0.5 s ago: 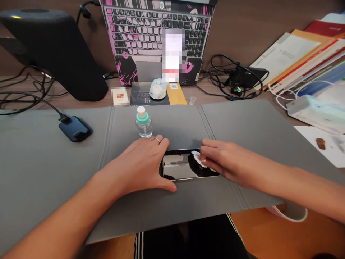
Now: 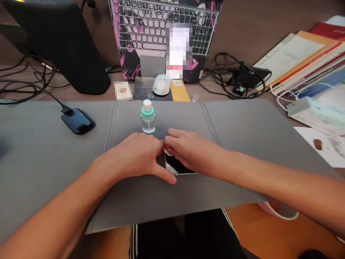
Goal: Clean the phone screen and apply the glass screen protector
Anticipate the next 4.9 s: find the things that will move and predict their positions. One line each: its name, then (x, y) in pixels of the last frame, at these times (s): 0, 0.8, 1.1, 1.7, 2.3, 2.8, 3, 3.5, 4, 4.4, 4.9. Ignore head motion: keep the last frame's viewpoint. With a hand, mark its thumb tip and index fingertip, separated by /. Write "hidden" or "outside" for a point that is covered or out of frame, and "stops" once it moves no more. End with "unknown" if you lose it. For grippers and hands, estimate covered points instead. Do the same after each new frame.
smartphone with black screen: (186, 160) (192, 160) (192, 160) (192, 160) (192, 160) (192, 160) (192, 160) (192, 160) (192, 160) (196, 159) (196, 157)
crumpled white tissue: (168, 153) (164, 156) (197, 162) (172, 164) (163, 168) (197, 159) (169, 162) (218, 161) (208, 141) (206, 149) (204, 158)
left hand: (176, 181)/(152, 160) (152, 164)/(149, 161) (154, 162)/(148, 158) (156, 161)/(151, 160) (159, 160)/(152, 159) (166, 161)/(153, 161) (165, 161)/(153, 159) (164, 158)/(151, 159) (181, 166)/(171, 145) (175, 171)/(178, 148) (175, 167)/(179, 149)
right hand: (174, 150)/(175, 156) (167, 157)/(173, 163) (197, 162)/(206, 170) (178, 167)/(182, 176) (180, 169)/(170, 174) (203, 162)/(207, 171) (187, 166)/(179, 173) (221, 162)/(227, 172) (213, 139)/(215, 147) (216, 151)/(208, 155) (214, 155)/(212, 162)

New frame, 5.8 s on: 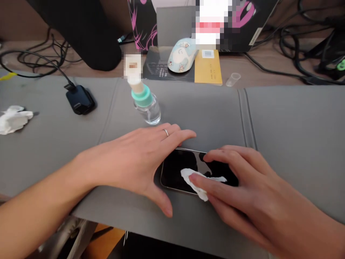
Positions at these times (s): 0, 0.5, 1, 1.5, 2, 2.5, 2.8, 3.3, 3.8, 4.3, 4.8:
crumpled white tissue: (197, 183) (181, 179) (198, 169) (215, 158) (207, 172) (202, 170) (215, 168) (200, 170) (173, 177) (162, 187) (158, 183)
left hand: (173, 214)/(194, 137) (172, 213)/(192, 142) (205, 189)/(202, 142) (186, 161)/(164, 176) (186, 153)/(181, 159) (204, 183)/(207, 164) (202, 175)/(203, 161) (200, 166)/(191, 156) (176, 136)/(194, 141) (180, 135)/(193, 143) (181, 132)/(191, 141)
right hand: (212, 187)/(189, 178) (190, 187)/(177, 175) (198, 161)/(200, 158) (236, 131)/(230, 146) (210, 169)/(215, 161) (211, 175)/(220, 174) (214, 170)/(208, 160) (201, 176)/(195, 158) (187, 176)/(170, 176) (173, 176)/(166, 179) (170, 169)/(163, 175)

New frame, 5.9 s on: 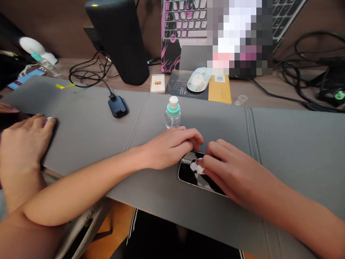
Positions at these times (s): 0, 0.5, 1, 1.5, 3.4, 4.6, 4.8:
crumpled white tissue: (197, 168) (203, 183) (201, 184) (207, 186) (228, 201) (208, 192) (224, 199)
left hand: (193, 147)/(201, 151) (187, 184)/(208, 160) (187, 181)/(205, 162) (187, 183)/(211, 158) (185, 180)/(209, 155) (180, 183)/(209, 153) (180, 183)/(209, 153)
right hand: (203, 166)/(202, 175) (214, 173)/(209, 185) (214, 170)/(208, 185) (217, 175)/(213, 190) (233, 191)/(239, 213) (216, 190)/(223, 206) (230, 198)/(240, 215)

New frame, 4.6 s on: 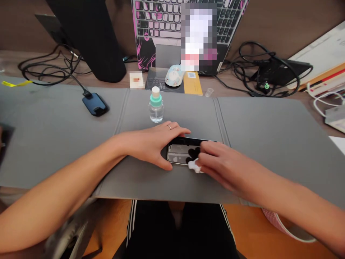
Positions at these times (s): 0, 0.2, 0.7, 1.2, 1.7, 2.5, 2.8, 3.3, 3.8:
crumpled white tissue: (195, 166) (207, 168) (193, 162) (181, 159) (224, 133) (220, 136) (222, 142) (217, 143) (222, 162)
left hand: (171, 166)/(191, 135) (171, 166)/(191, 135) (171, 165)/(193, 134) (170, 162)/(191, 132) (177, 165)/(192, 136) (177, 163)/(190, 141) stops
right hand: (200, 163)/(206, 174) (211, 165)/(219, 176) (196, 159)/(201, 169) (188, 153)/(190, 163) (225, 132)/(229, 138) (222, 134)/(224, 140) (221, 142)/(222, 146) (220, 142)/(224, 148) (227, 156)/(234, 167)

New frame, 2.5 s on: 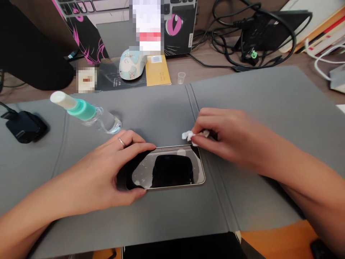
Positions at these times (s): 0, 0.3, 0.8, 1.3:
crumpled white tissue: (192, 136) (197, 142) (189, 145) (198, 173)
right hand: (193, 134)/(199, 141) (195, 144)/(198, 148) (192, 145)/(200, 151) (203, 164)/(213, 178)

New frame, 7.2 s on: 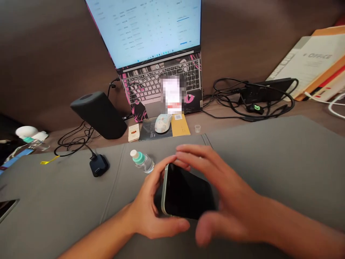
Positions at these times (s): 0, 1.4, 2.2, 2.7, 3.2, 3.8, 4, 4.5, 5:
smartphone with black screen: (189, 193) (189, 199) (188, 199) (188, 194) (186, 191) (191, 200) (194, 205) (187, 204) (197, 206)
crumpled white tissue: hidden (194, 153) (194, 153) (194, 153) (194, 153) (194, 153) (194, 153) (194, 153) (199, 161)
clear glass screen protector: hidden hidden (192, 197) (194, 194) (217, 168) (203, 149) (211, 147) (251, 154) (250, 154)
left hand: (191, 245)/(175, 158) (186, 255)/(177, 161) outside/(178, 161) outside/(175, 159) (177, 236)/(174, 160) (186, 243)/(179, 170) (186, 248)/(180, 172) (175, 226)/(171, 174) (179, 232)/(176, 185)
right hand: (188, 234)/(178, 158) (175, 248)/(177, 173) (179, 233)/(185, 176) (203, 196)/(182, 173) (213, 179)/(215, 153) (202, 146)/(219, 133) (210, 153)/(214, 129) (266, 162)/(256, 136) (202, 164)/(196, 165)

